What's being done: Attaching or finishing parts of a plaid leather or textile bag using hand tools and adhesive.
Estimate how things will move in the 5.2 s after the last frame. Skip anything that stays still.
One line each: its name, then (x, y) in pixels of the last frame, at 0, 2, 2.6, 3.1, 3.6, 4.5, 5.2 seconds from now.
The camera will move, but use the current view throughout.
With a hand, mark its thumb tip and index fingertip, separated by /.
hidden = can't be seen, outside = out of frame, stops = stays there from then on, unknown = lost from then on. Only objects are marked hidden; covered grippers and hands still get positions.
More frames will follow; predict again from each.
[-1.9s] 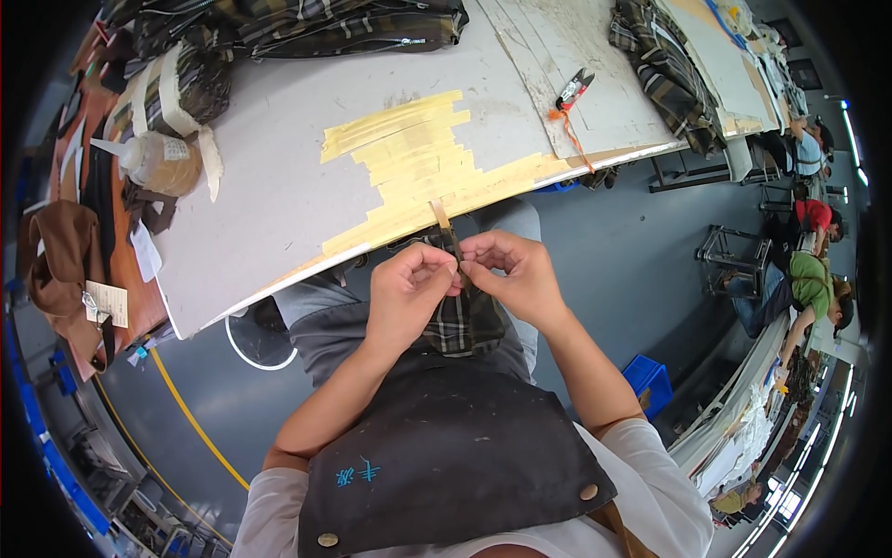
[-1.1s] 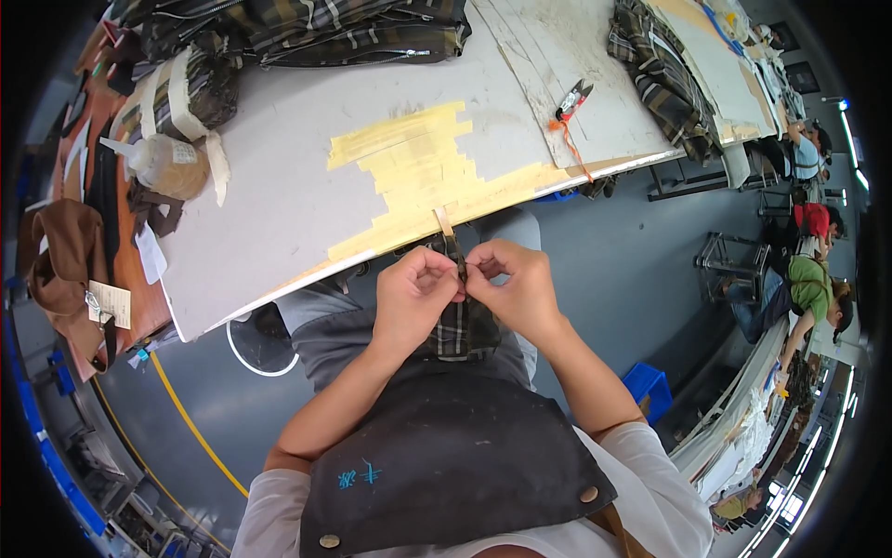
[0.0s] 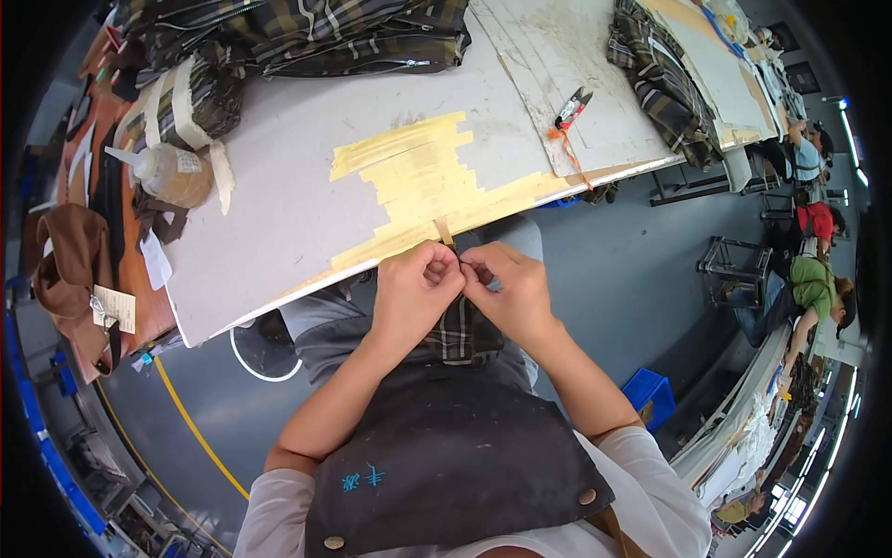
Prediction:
red and black thread snips: (573, 109) (523, 272) (484, 277) (528, 136) stops
left hand: (454, 266)/(451, 264) (450, 259)/(454, 257) (449, 266)/(452, 264) (449, 266)/(453, 264) (451, 265)/(456, 263) (460, 277)/(449, 237) (462, 269)/(462, 248)
right hand: (469, 267)/(471, 259) (535, 250)/(510, 274) (486, 255)/(474, 288) (523, 172)/(533, 158) (522, 170)/(527, 149) (465, 252)/(470, 251) (465, 245)/(469, 245)

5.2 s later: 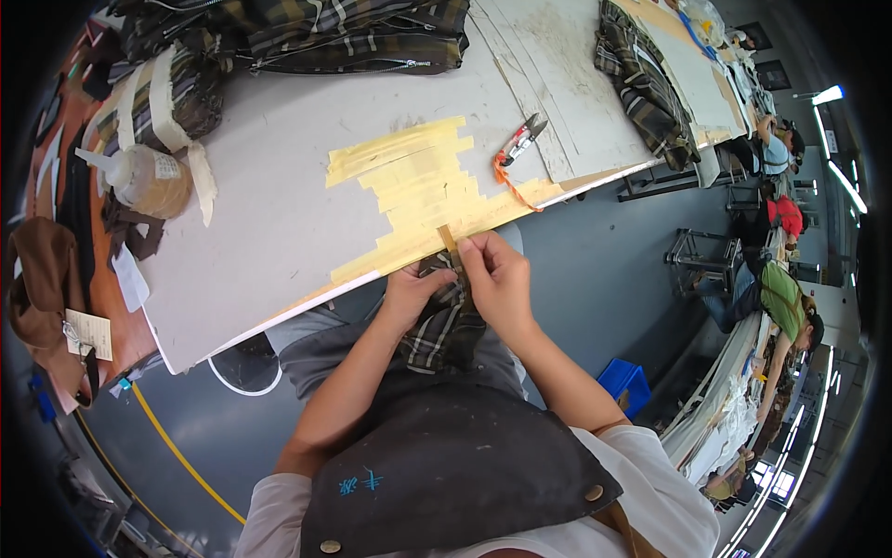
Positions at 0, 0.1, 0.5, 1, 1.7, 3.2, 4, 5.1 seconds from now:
dark plaid zippered bag: (443, 328) (443, 329) (444, 330) (445, 329) (457, 348) (603, 338) (594, 361) (655, 317)
left hand: (451, 274)/(450, 252) (451, 272)/(450, 252) (448, 270)/(447, 252) (447, 269)/(446, 249) (441, 328)/(434, 309) (544, 317)/(550, 312) (548, 290)/(557, 272) (461, 303)/(463, 239)
right hand: (459, 250)/(463, 250) (462, 260)/(464, 252) (458, 280)/(457, 256) (456, 255)/(453, 251) (477, 327)/(474, 311) (615, 323)/(618, 312) (567, 327)/(577, 292) (737, 167)/(736, 170)

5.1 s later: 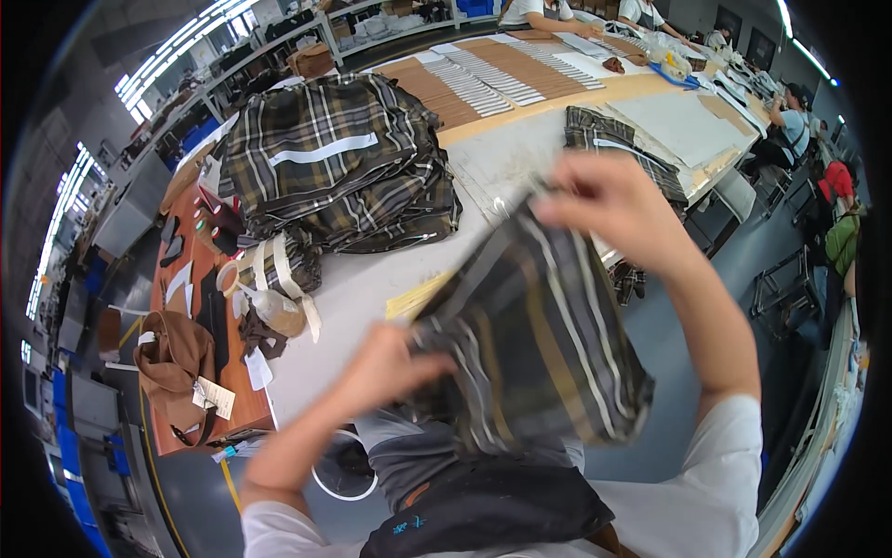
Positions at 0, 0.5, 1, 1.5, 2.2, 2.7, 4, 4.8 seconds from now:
dark plaid zippered bag: (530, 335) (281, 42) (296, 157) (306, 137) (306, 137) (306, 137) hidden hidden
dark plaid zippered bag: (624, 142) (624, 142) (629, 165) (683, 135) (496, 388) (480, 402) (528, 405) (515, 409)
left hand: (447, 367)/(446, 332) (241, 98)/(227, 97) (329, 155)/(311, 134) (384, 125)/(385, 107) (469, 391)/(508, 368) (459, 423)/(466, 384) (480, 405)/(483, 392) (485, 421)/(473, 403)
right hand: (544, 212)/(572, 209) (356, 58)/(352, 47) (571, 134)/(584, 126) (688, 75)/(689, 74) (576, 355)/(557, 292) (495, 412)/(492, 394) (516, 408)/(510, 391) (518, 418)/(515, 400)

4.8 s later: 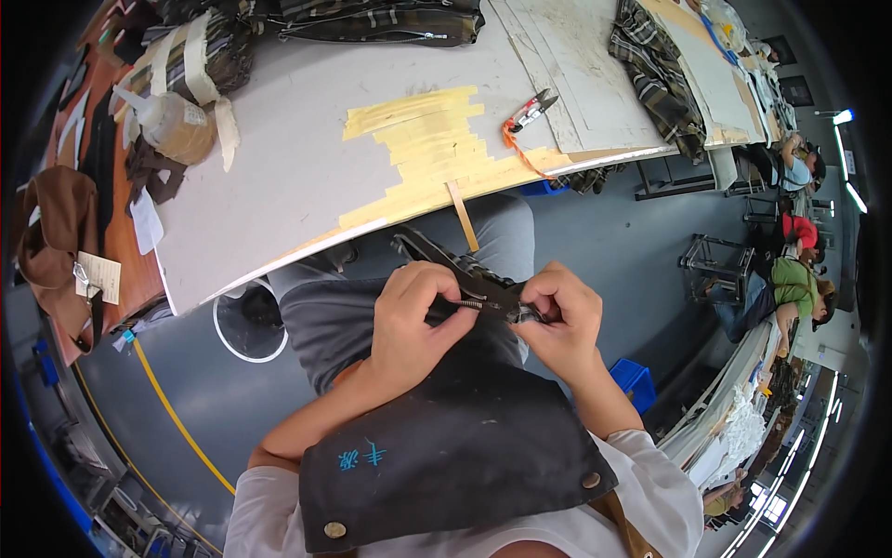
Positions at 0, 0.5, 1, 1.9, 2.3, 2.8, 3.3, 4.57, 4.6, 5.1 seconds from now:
dark plaid zippered bag: (474, 283) (465, 281) (472, 291) (455, 274) (450, 275) (461, 276) (465, 249) (462, 250) (462, 250) (466, 259)
left hand: (465, 310)/(459, 286) (475, 315)/(480, 307) (468, 325)/(492, 311) (458, 269)/(469, 276) (456, 259)/(475, 266) (462, 244)/(481, 249) (456, 227)/(462, 223) (444, 235)/(437, 225) (442, 240)/(436, 226) (450, 238)/(454, 236)
right hand: (509, 315)/(518, 294) (507, 302)/(518, 292) (505, 311)/(514, 298) (497, 274)/(497, 270) (487, 264)/(490, 268) (491, 254)/(493, 257) (486, 268)/(497, 254) (473, 225)/(472, 220) (472, 224)/(471, 219) (466, 232)/(463, 227)

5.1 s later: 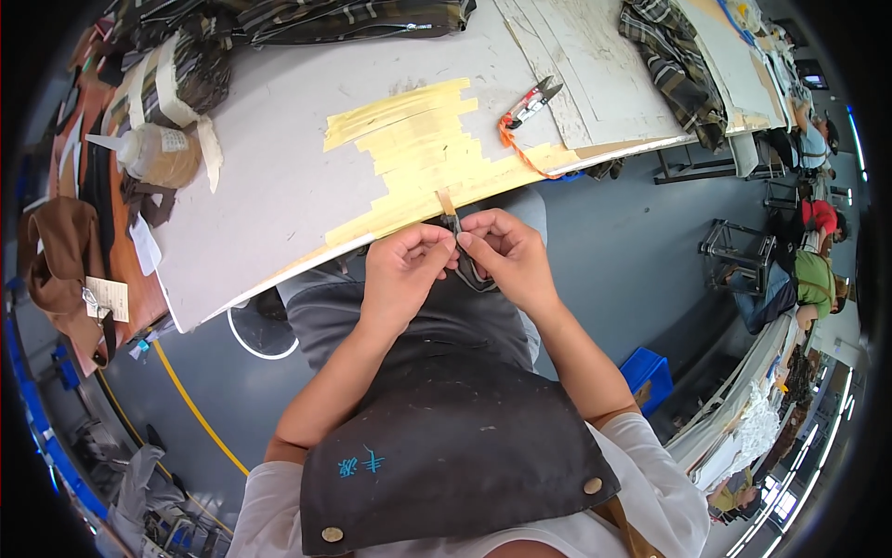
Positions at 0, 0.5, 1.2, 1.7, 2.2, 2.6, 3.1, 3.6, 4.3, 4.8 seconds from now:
dark plaid zippered bag: (466, 265) (466, 260) (465, 264) (464, 262) (455, 255) (459, 234) (463, 253) stops
left hand: (448, 243)/(453, 241) (450, 241)/(454, 239) (451, 239)/(452, 240) (453, 240)/(453, 241) (449, 242)/(448, 244) (450, 230)/(447, 231) (447, 236)/(445, 237) (450, 235)/(449, 239) (447, 249)/(438, 238) (454, 235)/(460, 222)

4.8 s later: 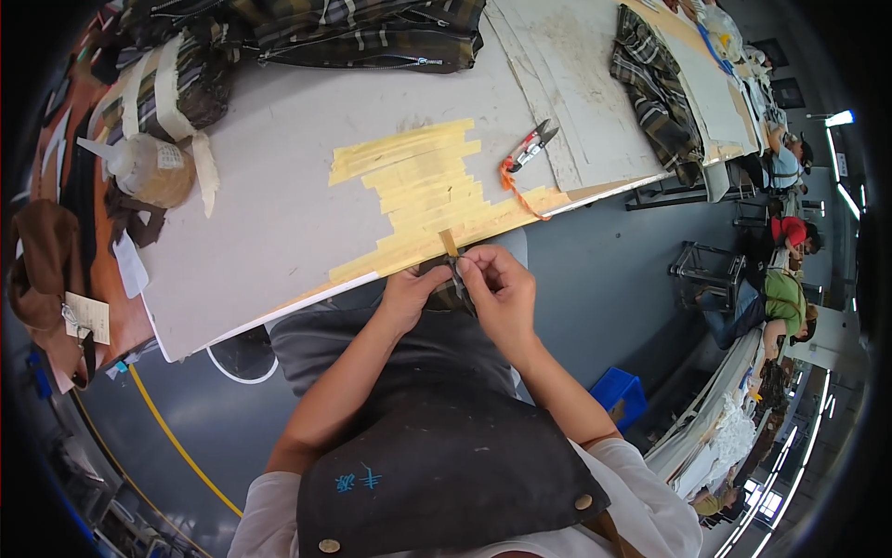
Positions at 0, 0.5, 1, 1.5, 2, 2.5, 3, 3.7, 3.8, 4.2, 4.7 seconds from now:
dark plaid zippered bag: (450, 286) (447, 286) (451, 290) (450, 289) (460, 326) (476, 378) (479, 363) (496, 374) (495, 374) (500, 383) (515, 394)
left hand: (444, 269)/(450, 256) (451, 269)/(451, 250) (445, 264)/(449, 254) (447, 263)/(448, 247) (450, 334)/(440, 327) (454, 419)/(474, 359) (417, 371)/(445, 368) (447, 361)/(491, 330) (450, 358)/(489, 334) (446, 357)/(482, 337) (475, 370)/(506, 354)
right hand: (463, 264)/(466, 262) (459, 253)/(464, 255) (458, 264)/(459, 252) (455, 256)/(452, 248) (482, 356)/(483, 333) (508, 381)/(518, 368) (516, 367)/(515, 352) (474, 378)/(461, 341) (482, 379)/(467, 353) (497, 395)/(471, 361) (505, 398)/(490, 373)

